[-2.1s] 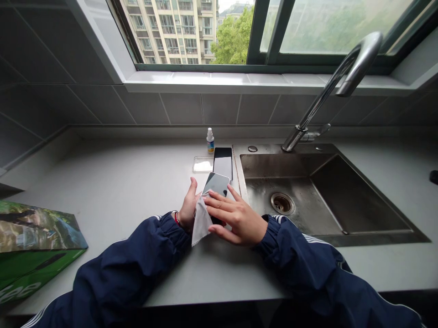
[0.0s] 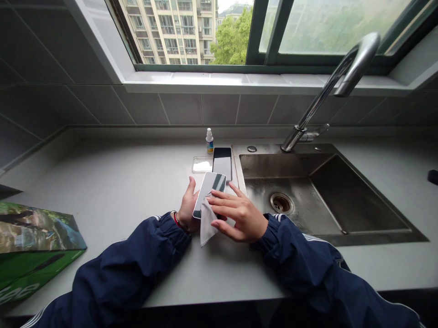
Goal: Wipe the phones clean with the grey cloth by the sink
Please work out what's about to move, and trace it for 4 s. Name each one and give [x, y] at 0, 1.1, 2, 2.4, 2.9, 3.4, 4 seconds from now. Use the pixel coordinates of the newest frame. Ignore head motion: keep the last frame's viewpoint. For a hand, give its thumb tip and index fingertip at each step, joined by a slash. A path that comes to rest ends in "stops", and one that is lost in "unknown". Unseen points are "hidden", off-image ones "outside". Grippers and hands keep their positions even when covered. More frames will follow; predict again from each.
grey cleaning cloth: [208, 221] [223, 197] [211, 221] [213, 220] [219, 195] [218, 190] [222, 187]
smaller white-edged phone: [210, 194] [210, 204] [207, 193] [208, 194] [210, 202] [212, 200] [213, 209]
left hand: [195, 178]/[225, 181] [196, 179]/[231, 188] [188, 177]/[221, 179] [189, 175]/[222, 179] [193, 177]/[228, 183] [208, 183]/[227, 195] [216, 191]/[230, 198]
right hand: [214, 223]/[205, 210] [233, 191]/[222, 187] [217, 227]/[212, 222] [220, 221]/[214, 220] [229, 196]/[221, 187] [225, 198]/[220, 178] [228, 197]/[223, 174]

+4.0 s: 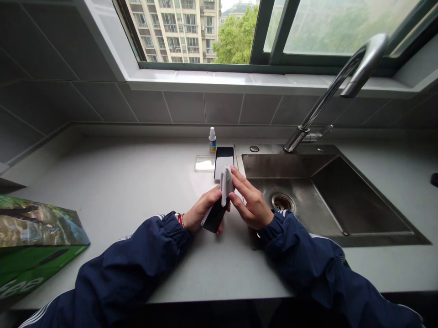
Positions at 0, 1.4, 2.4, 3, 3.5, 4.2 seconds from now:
grey cleaning cloth: [226, 186] [232, 183] [214, 196] [227, 190] [221, 192] [226, 187]
smaller white-edged phone: [216, 208] [218, 198] [211, 186] [220, 190] [207, 181] [202, 178]
left hand: [220, 190]/[233, 197] [214, 183]/[233, 185] [205, 179]/[225, 180] [212, 183]/[224, 175] [204, 176]/[216, 173] [218, 191]/[201, 165]
right hand: [231, 196]/[227, 173] [244, 181]/[235, 170] [224, 207]/[220, 180] [230, 194]/[222, 180] [226, 202]/[221, 194] [224, 196]/[225, 197]

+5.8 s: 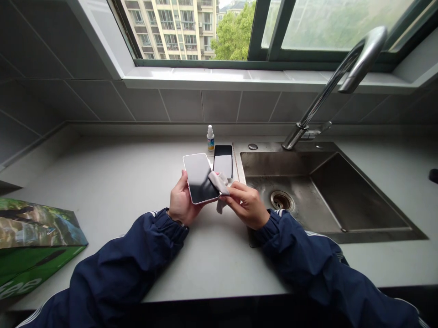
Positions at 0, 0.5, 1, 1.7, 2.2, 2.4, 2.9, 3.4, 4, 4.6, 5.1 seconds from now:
grey cleaning cloth: [220, 186] [221, 187] [223, 186] [215, 198] [228, 180] [211, 200] [217, 205] [218, 205] [227, 192] [243, 181] hidden
smaller white-edged phone: [201, 179] [208, 185] [209, 195] [210, 189] [211, 198] [209, 188] [186, 165] [198, 160] [197, 164] [192, 163] [192, 163]
left hand: [188, 169]/[210, 167] [199, 175]/[218, 176] [210, 180]/[219, 189] [208, 179]/[218, 188] [209, 180]/[221, 190] [205, 176]/[215, 181] [179, 157]/[187, 162] [192, 152]/[194, 160] [189, 161]/[191, 166] [218, 188]/[225, 184] [216, 186]/[223, 187]
right hand: [224, 197]/[217, 195] [224, 202]/[215, 195] [228, 201]/[217, 199] [225, 208]/[214, 202] [232, 192]/[222, 185] [222, 211]/[213, 208] [222, 207]/[229, 218] [222, 205]/[232, 215] [232, 186]/[234, 199] [234, 174]/[237, 169] [222, 171]/[223, 172]

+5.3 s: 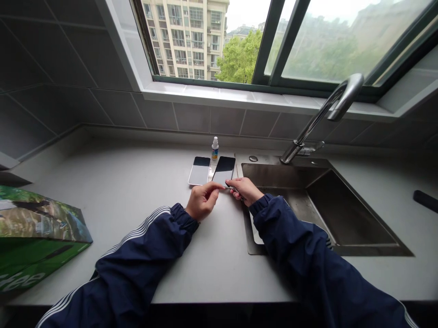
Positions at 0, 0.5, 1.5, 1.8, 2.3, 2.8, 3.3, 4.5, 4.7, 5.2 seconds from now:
grey cleaning cloth: hidden hidden [248, 181] [246, 182] [239, 182] [234, 181] [231, 190] [244, 189] [242, 191] [245, 176]
larger black phone: [223, 171] [226, 174] [227, 196] [229, 198] [226, 198] [224, 198] [223, 196] [221, 193] [220, 192] [223, 195]
left hand: [219, 190]/[225, 191] [204, 173]/[211, 167] [213, 181]/[239, 193] [215, 183]/[241, 195] [215, 182]/[238, 192] [212, 181]/[237, 192] [209, 180]/[235, 188] [209, 179]/[232, 185] [211, 180]/[231, 184] [212, 180]/[235, 187]
right hand: [225, 179]/[225, 181] [229, 194]/[233, 197] [247, 179]/[249, 168] [244, 180]/[245, 177] [239, 185]/[236, 178] [238, 189]/[232, 179] [235, 193]/[229, 187] [248, 180]/[249, 191] [246, 180]/[250, 193] [249, 179]/[247, 176]

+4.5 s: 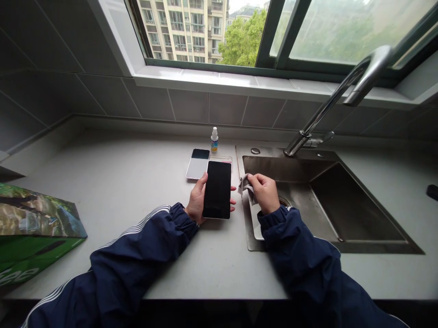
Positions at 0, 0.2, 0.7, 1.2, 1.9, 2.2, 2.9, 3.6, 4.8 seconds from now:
grey cleaning cloth: [245, 184] [242, 186] [246, 170] [227, 173] [224, 173] [220, 175] [218, 181] [226, 172] [225, 173]
larger black phone: [218, 190] [217, 189] [219, 192] [220, 193] [221, 203] [221, 203] [222, 199] [222, 202] [222, 204]
left hand: [207, 173]/[232, 179] [209, 174]/[231, 179] [210, 174]/[235, 181] [211, 175]/[234, 180] [216, 177]/[235, 178] [215, 176]/[231, 172] [211, 175]/[233, 181] [215, 177]/[235, 179] [217, 177]/[231, 171]
right hand: [249, 174]/[250, 186] [247, 174]/[251, 188] [250, 173]/[248, 170] [231, 193]/[225, 179] [222, 201]/[224, 172] [219, 204]/[219, 175] [215, 213]/[210, 187] [224, 195]/[225, 171] [222, 199]/[223, 172]

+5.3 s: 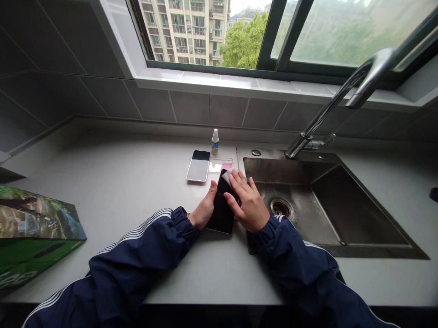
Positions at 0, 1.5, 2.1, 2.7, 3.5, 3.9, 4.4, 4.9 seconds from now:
grey cleaning cloth: [228, 179] [219, 176] [222, 178] [233, 175] [237, 179] [240, 186] [237, 183] [224, 191]
left hand: [216, 179]/[233, 175] [218, 180]/[228, 171] [216, 179]/[230, 174] [211, 178]/[237, 190] [210, 179]/[239, 195] [214, 180]/[243, 199] [212, 181]/[243, 201] [208, 177]/[240, 187]
right hand: [226, 195]/[227, 174] [221, 197]/[218, 175] [222, 198]/[217, 179] [240, 181]/[235, 172] [237, 181]/[244, 186] [240, 177]/[246, 200] [234, 182]/[240, 199] [224, 201]/[223, 195]

